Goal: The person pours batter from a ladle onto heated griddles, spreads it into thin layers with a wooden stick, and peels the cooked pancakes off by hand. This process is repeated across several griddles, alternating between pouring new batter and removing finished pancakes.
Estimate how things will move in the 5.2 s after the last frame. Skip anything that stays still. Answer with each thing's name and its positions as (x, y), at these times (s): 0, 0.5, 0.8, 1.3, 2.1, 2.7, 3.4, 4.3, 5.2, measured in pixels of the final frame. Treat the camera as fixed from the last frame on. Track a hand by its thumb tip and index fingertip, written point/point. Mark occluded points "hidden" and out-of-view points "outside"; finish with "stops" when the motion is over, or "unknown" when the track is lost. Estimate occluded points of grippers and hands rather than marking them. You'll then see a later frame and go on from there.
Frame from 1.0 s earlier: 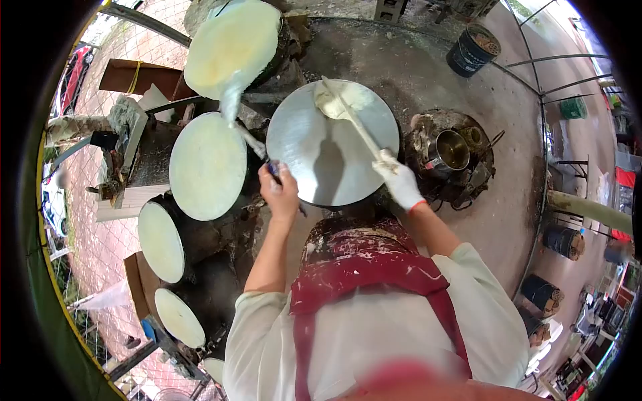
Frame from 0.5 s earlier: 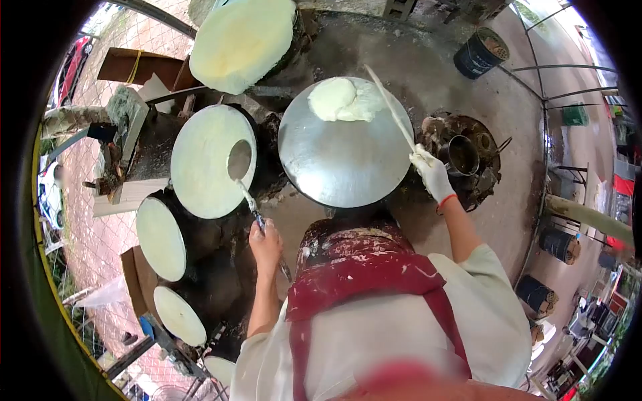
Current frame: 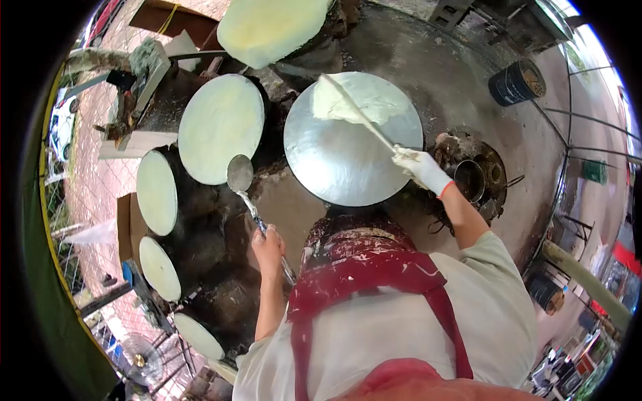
metal ladle: (254, 214) (266, 232) (265, 208) (284, 185) (222, 243) (242, 259) (284, 252) (318, 229) (348, 184)
flat wooden spreading stick: (363, 118) (349, 140) (347, 127) (346, 144) (313, 171) (356, 179) (366, 197) (414, 167) (379, 175)
left hand: (272, 224)/(275, 229) (281, 241)/(282, 249) (277, 216)/(277, 222) (288, 209)/(281, 210) (236, 259)/(236, 260) (257, 273)/(258, 276) (299, 267)/(300, 271) (331, 242)/(330, 249) (355, 191)/(354, 193)
right hand: (399, 161)/(395, 153) (400, 165)/(394, 157) (398, 148)/(393, 144) (400, 156)/(392, 150) (306, 193)/(311, 194) (363, 215)/(374, 218) (402, 224)/(407, 211) (425, 220)/(421, 209) (378, 225)/(379, 216)

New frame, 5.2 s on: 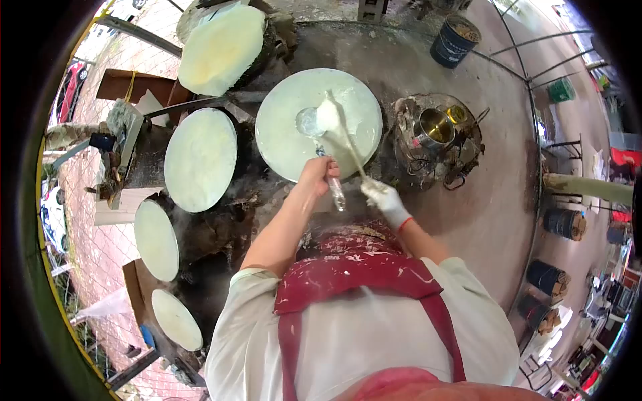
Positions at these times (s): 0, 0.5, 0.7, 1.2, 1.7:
metal ladle: (321, 152) (280, 161) (248, 208) (184, 344) (197, 381)
flat wooden spreading stick: (348, 141) (341, 157) (360, 127) (212, 274) (171, 290)
left hand: (330, 157)/(329, 158) (276, 179)/(286, 178) (249, 218)/(255, 217) (190, 347)/(193, 346) (203, 384)/(200, 380)
right hand: (365, 187)/(364, 180) (377, 177)/(376, 170) (388, 166)/(389, 155) (244, 274)/(237, 258) (184, 284)/(178, 273)

